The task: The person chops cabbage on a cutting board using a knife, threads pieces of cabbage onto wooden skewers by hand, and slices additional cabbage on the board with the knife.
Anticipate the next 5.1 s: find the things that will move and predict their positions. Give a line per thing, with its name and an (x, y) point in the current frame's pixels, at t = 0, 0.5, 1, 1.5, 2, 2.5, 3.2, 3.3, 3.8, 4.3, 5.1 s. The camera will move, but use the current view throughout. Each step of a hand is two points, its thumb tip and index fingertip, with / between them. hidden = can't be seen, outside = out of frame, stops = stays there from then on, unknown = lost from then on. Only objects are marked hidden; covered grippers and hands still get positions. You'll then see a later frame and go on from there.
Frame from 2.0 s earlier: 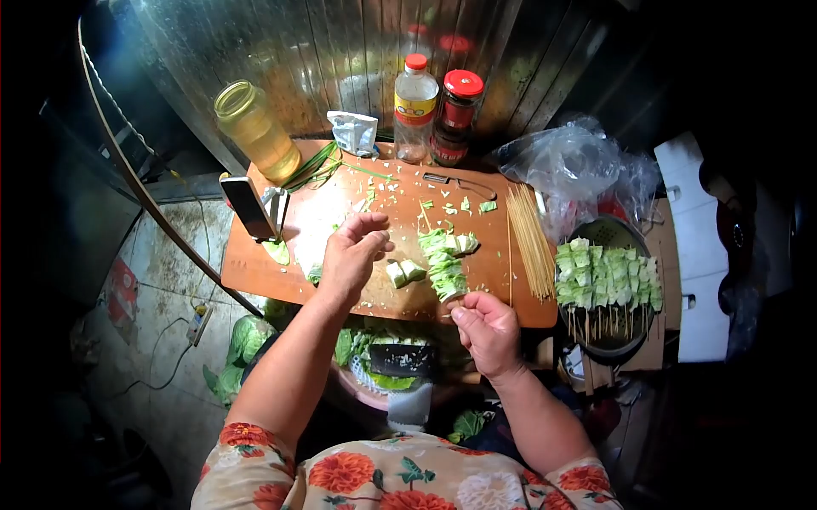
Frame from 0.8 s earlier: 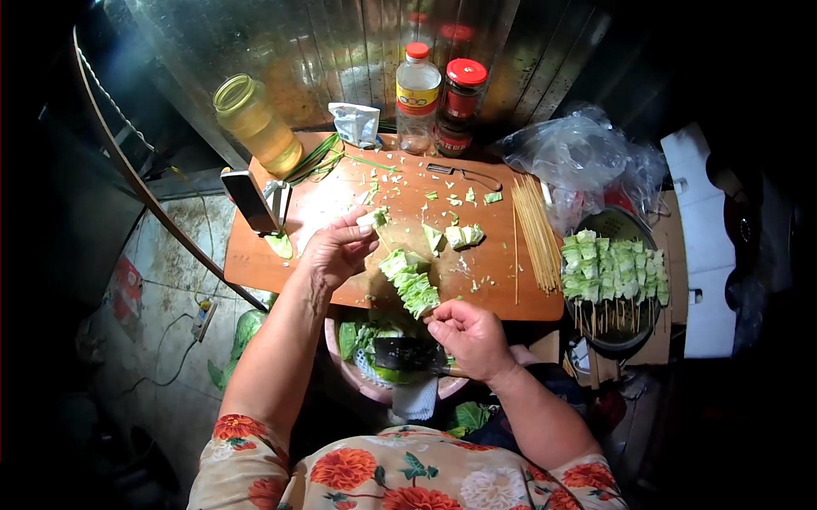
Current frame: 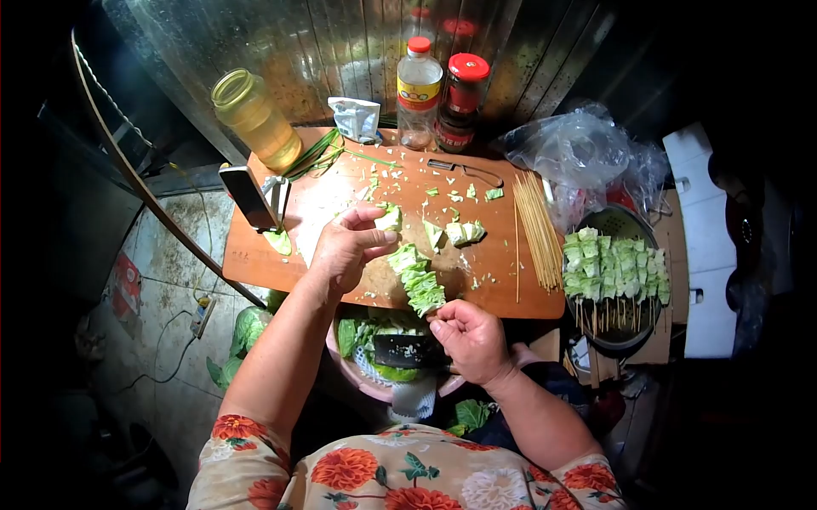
wooden skewer with cabbage pieces: (417, 278) (429, 265) (449, 253) (449, 260) (428, 265) (431, 265) (434, 263) (433, 263) (417, 254) (419, 258) (425, 260)
small cabbage chunk: (388, 219) (410, 229) (434, 219) (433, 229) (409, 231) (413, 230) (420, 233) (420, 233) hidden hidden hidden
small cabbage chunk: hidden hidden (417, 258) (410, 234) (399, 203) (400, 199) (416, 211) (417, 212) (400, 207) (404, 209) (415, 214)
left hand: (389, 232)/(381, 213) (401, 233)/(401, 217) (410, 251)/(402, 249) (418, 241)/(414, 233) (394, 209)/(393, 198) (398, 208)/(394, 192) (408, 212)/(405, 207) (409, 215)/(405, 211) (395, 211)/(391, 199) (401, 206)/(395, 204) (412, 215)/(407, 211)
right hand: (433, 323)/(432, 323) (443, 310)/(441, 309) (464, 304)/(462, 304) (466, 312)/(463, 311) (449, 319)/(448, 317) (452, 318)/(451, 318) (452, 322)/(455, 321) (451, 322)/(451, 321) (437, 320)/(434, 324) (433, 315)/(424, 323) (432, 307)/(421, 314)

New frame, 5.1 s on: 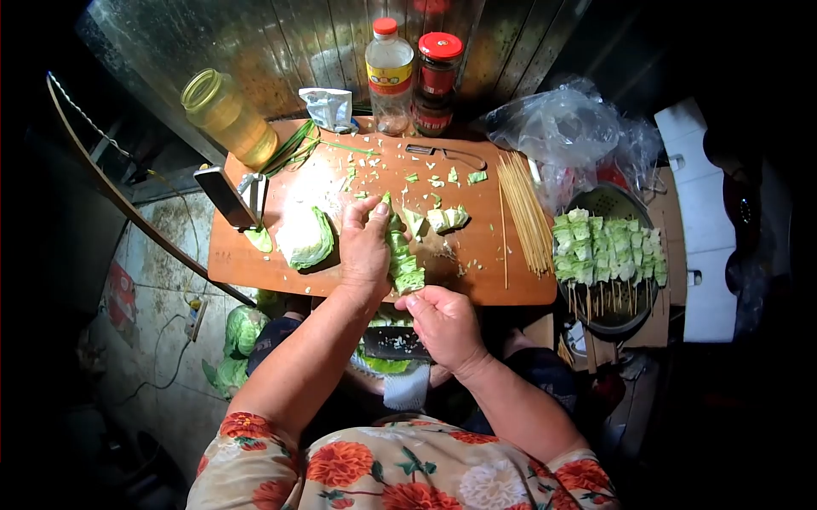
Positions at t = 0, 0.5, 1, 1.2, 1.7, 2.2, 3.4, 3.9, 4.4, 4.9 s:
wooden skewer with cabbage pieces: (401, 251) (405, 250) (436, 232) (485, 217) (628, 250) (631, 251) hidden hidden hidden hidden
cleaver with wooden handle: (396, 343) (396, 343) (396, 343) (396, 343) (396, 343) (396, 343) (404, 343) (424, 330) (368, 272) (369, 271)
large cabbage wedge: (305, 236) (305, 236) (305, 236) (305, 236) (305, 236) (305, 236) (308, 237) (344, 258) (359, 259) (358, 258)
left hand: (385, 205)/(380, 201) (380, 211)/(377, 185) (391, 251)/(393, 211) (411, 272)/(414, 242) (417, 275)/(420, 241) (416, 272)/(418, 238) (298, 233)/(282, 222) (336, 255)/(320, 243) (350, 251)/(329, 243) (352, 253)/(331, 242)
right hand: (410, 301)/(399, 309) (426, 321)/(424, 318) (457, 299)/(455, 295) (492, 286)/(489, 281) (615, 293)/(613, 295) (618, 297)/(621, 299) (450, 361)/(450, 355) (466, 364)/(458, 340) (395, 346)/(404, 313) (396, 344)/(406, 314)

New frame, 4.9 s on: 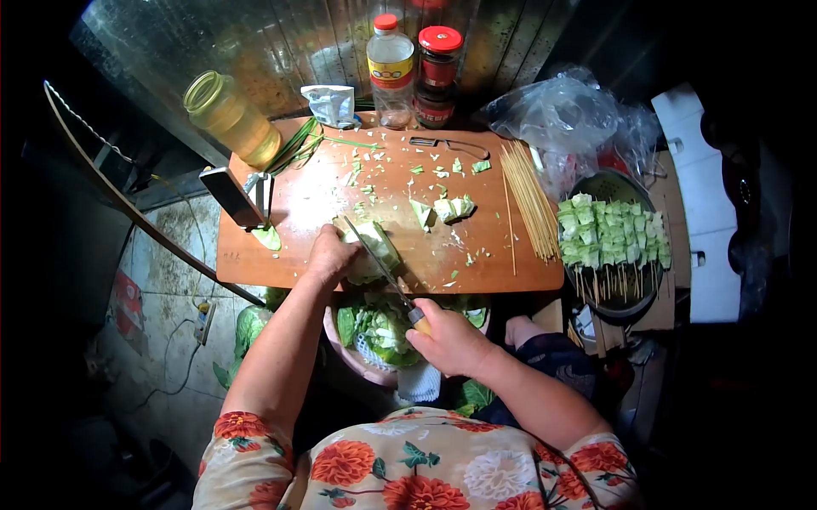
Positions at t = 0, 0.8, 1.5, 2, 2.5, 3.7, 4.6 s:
cleaver with wooden handle: (379, 263) (365, 248) (407, 230) (411, 252) (409, 244) (398, 248) (393, 242)
large cabbage wedge: (368, 251) (343, 250) (327, 240) stops
left hand: (361, 246)/(340, 237) (344, 239)/(326, 229) (382, 254)/(383, 238) (394, 253)/(388, 233) (397, 250)/(389, 238) (379, 249)/(375, 234) (375, 247)/(371, 235)
right hand: (411, 333)/(419, 303) (392, 304)/(399, 278) (423, 306)/(433, 279) (432, 321)/(444, 293) (432, 303)/(438, 289) (423, 318)/(434, 291) (411, 297)/(421, 273)

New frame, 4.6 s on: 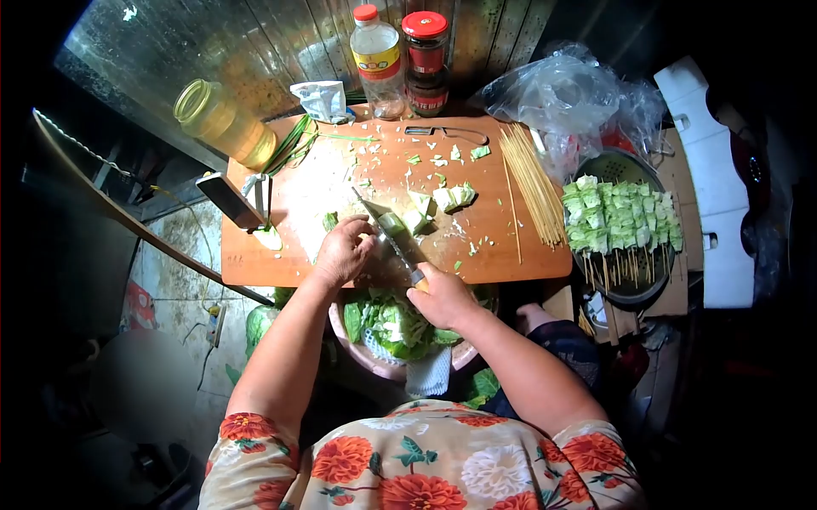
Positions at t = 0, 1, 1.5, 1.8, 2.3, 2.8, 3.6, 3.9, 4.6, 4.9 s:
cleaver with wooden handle: (391, 236) (387, 253) (386, 251) (384, 243) (393, 228) (384, 235) (338, 260) (354, 240) (509, 202) (512, 209)
large cabbage wedge: (317, 237) (317, 237) (317, 237) (317, 237) (317, 237) (325, 242) (329, 243) (336, 245) (351, 258) (379, 291)
thick cabbage slice: hidden (384, 262) (381, 260) (370, 243) (371, 215) hidden hidden hidden hidden hidden
left hand: (374, 241)/(370, 229) (392, 269)/(380, 256) (391, 270)/(379, 258) (377, 247)/(363, 241) (370, 223)/(366, 205) (324, 212)/(321, 192) (322, 243)/(316, 229) (334, 244)/(330, 234) (336, 249)/(330, 223) (379, 283)/(376, 245)
right hand: (412, 291)/(422, 266) (422, 322)/(430, 293) (415, 309)/(424, 284) (413, 308)/(423, 280) (419, 301)/(430, 274) (417, 310)/(428, 279) (384, 331)/(388, 296) (391, 315)/(397, 280) (507, 265)/(522, 237) (510, 275)/(527, 248)

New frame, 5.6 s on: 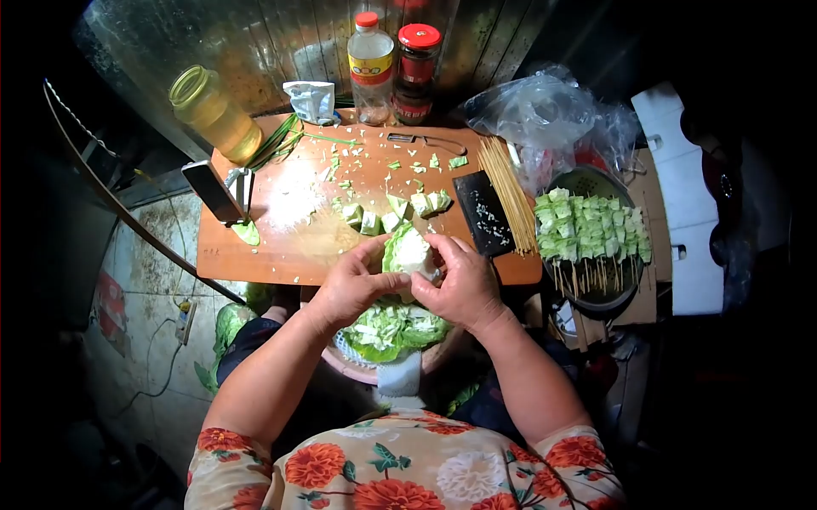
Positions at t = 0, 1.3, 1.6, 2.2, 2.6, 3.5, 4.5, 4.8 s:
cleaver with wooden handle: (484, 214) (484, 214) (484, 214) (484, 214) (480, 213) (335, 237) (374, 235) (340, 250)
large cabbage wedge: (405, 256) (298, 244) (291, 248) stops
pale inner cabbage piece: (412, 252) (404, 268) (403, 275) (378, 251) (364, 235) (369, 225) (332, 230) (334, 227)
left hand: (404, 278)/(403, 240) (286, 239)/(278, 220) (379, 265)/(386, 229) (372, 257)/(377, 243) (356, 235)/(358, 228) (350, 230)/(352, 225) (326, 226)/(327, 226) (353, 245)/(344, 230)
right hand: (418, 274)/(428, 236) (419, 264)/(400, 246) (421, 261)/(396, 254) (428, 256)/(425, 258) (476, 274)/(494, 245) (399, 300)/(395, 255) (426, 300)/(426, 260) (404, 309)/(399, 263)

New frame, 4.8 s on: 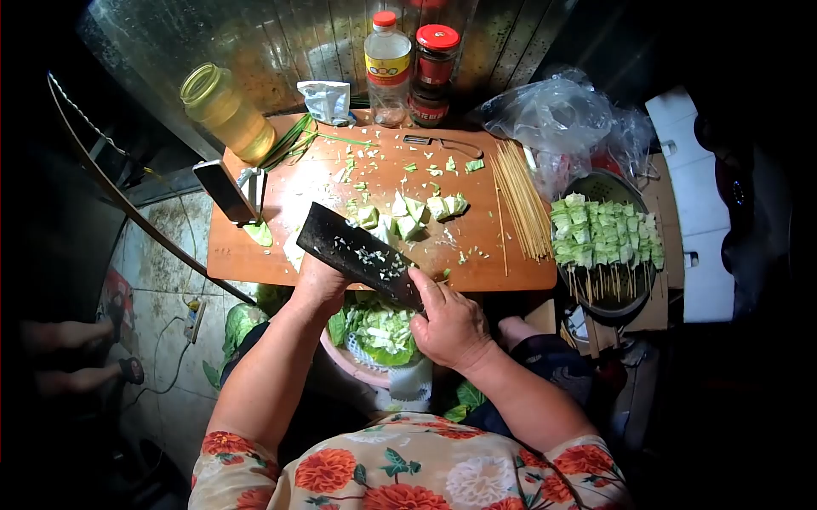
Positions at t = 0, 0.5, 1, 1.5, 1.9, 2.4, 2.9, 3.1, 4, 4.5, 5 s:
cleaver with wooden handle: (359, 255) (408, 230) (393, 247) (388, 272) (388, 271) (380, 269) (377, 271) (376, 278) (372, 262) (389, 234) (394, 221)
pale inner cabbage piece: (351, 231) (355, 226) (371, 264) (368, 268) (369, 268) (367, 267) (368, 265) (371, 263) (371, 265) (409, 248) (421, 249)
left hand: (371, 250)/(362, 234) (342, 231)/(340, 219) (376, 285)/(374, 267) (350, 265)/(346, 259) (370, 274)/(355, 266) (365, 274)/(353, 265) (352, 265)/(349, 254) (355, 266)/(353, 258) (359, 272)/(350, 264) (388, 261)/(382, 250) (353, 245)/(347, 236)
right hand: (421, 315)/(417, 268) (445, 299)/(449, 267) (424, 317)/(424, 297) (409, 333)/(415, 312) (403, 329)/(411, 314) (398, 324)/(408, 317) (406, 330)/(413, 304) (408, 331)/(412, 312) (403, 320)/(406, 300) (409, 312)/(415, 299) (407, 306)/(420, 299)

